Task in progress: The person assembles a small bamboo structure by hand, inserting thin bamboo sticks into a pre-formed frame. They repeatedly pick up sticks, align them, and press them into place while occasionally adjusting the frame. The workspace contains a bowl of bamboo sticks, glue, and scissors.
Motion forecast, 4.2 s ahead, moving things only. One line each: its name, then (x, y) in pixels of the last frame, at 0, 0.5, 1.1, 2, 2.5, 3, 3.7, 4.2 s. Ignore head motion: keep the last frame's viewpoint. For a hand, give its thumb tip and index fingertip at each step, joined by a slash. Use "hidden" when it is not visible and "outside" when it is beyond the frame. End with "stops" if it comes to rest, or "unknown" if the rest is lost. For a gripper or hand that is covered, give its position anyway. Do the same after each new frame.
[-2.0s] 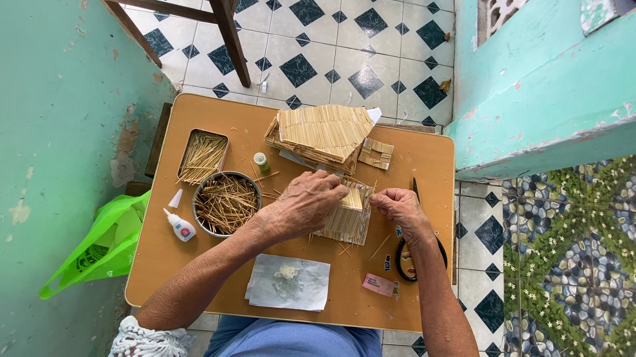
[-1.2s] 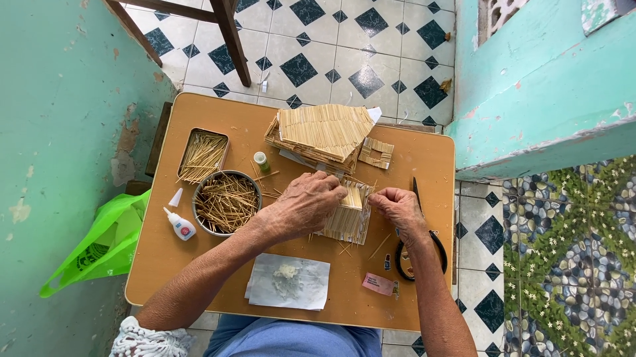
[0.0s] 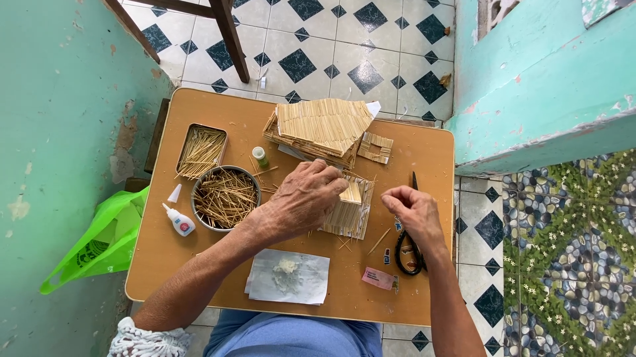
thin bamboo stick: (380, 241) (380, 241) (382, 242) (373, 244) (381, 220) (372, 211) (366, 220) (365, 220)
left hand: (331, 197)/(338, 191) (319, 221)/(325, 212) (332, 263)/(340, 255) (365, 263)/(366, 270) (357, 270)/(365, 263) (355, 274)/(360, 236) stops
right hand: (381, 199)/(381, 199) (375, 245)/(396, 223) (382, 240)/(394, 233) (374, 241)/(374, 231) (382, 219)/(377, 217) (371, 212)/(370, 216) (367, 216)/(365, 219) (368, 214)/(368, 222)

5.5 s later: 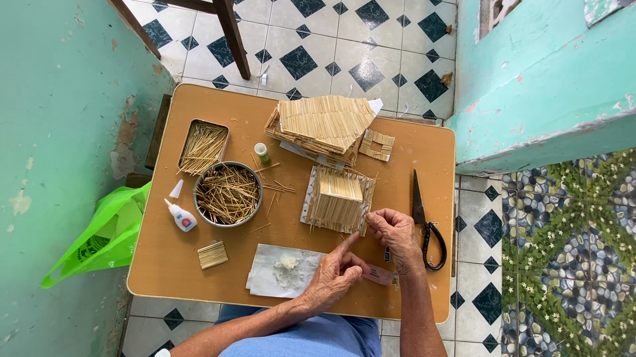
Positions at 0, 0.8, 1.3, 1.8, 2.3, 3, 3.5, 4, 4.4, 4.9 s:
left hand: (356, 271)/(359, 230) (356, 272)/(361, 233) (355, 272)/(361, 237) (353, 273)/(360, 239) (354, 274)/(363, 244) (355, 274)/(364, 250) (355, 274)/(365, 251) stops

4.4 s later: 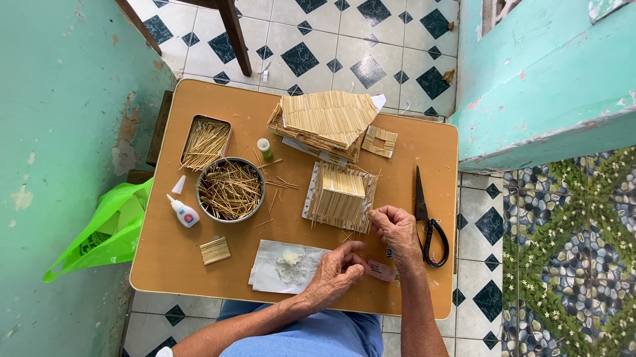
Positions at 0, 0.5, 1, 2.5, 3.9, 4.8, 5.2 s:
right hand: (372, 212)/(371, 220) (371, 213)/(370, 221) (375, 213)/(374, 221) (372, 213)/(372, 219) (372, 209)/(372, 198) stops

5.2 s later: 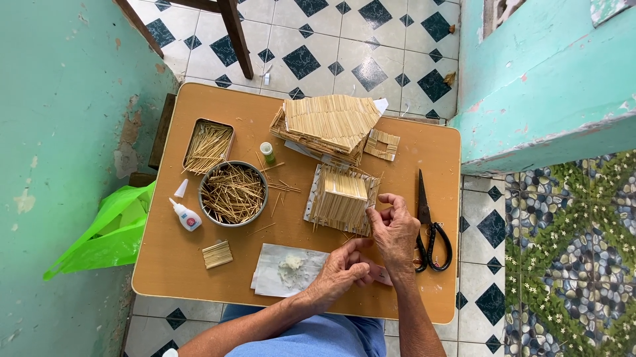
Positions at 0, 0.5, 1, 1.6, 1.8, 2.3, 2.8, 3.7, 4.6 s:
left hand: (367, 266)/(374, 245) (372, 253)/(380, 245) (376, 239)/(376, 243) (373, 234)/(376, 238) (371, 234)/(373, 239) stops
right hand: (369, 208)/(378, 200) (372, 209)/(384, 200) (374, 209)/(381, 206) (375, 210)/(378, 209) (375, 212)/(375, 214) (371, 214)/(371, 221) stops

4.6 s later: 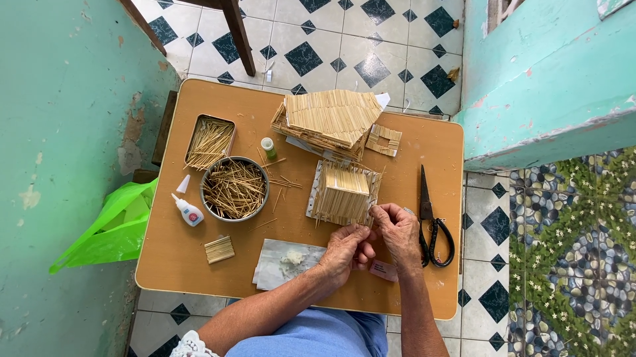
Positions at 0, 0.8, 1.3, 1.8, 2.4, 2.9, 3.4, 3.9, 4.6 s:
left hand: (369, 229)/(374, 235) (371, 251)/(374, 258) (308, 226)/(311, 206) (307, 227)/(312, 185) (312, 228)/(318, 195) (307, 206)/(325, 190) (334, 181)/(353, 172) stops
right hand: (373, 205)/(370, 213) (378, 209)/(375, 216) (390, 218)/(389, 209) (384, 211)/(387, 194) (384, 213)/(385, 202) (381, 178)/(380, 173) (375, 178)/(372, 169) stops

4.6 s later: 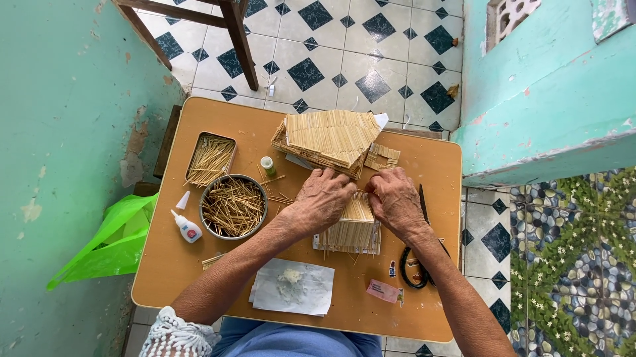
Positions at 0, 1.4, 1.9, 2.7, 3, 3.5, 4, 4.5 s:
right hand: (371, 195)/(370, 191) (389, 182)/(382, 179) (388, 186)/(385, 184) (375, 196)/(370, 188) (373, 195)/(371, 191) (372, 193)/(371, 190) (373, 193)/(371, 190) (377, 185)/(373, 184)

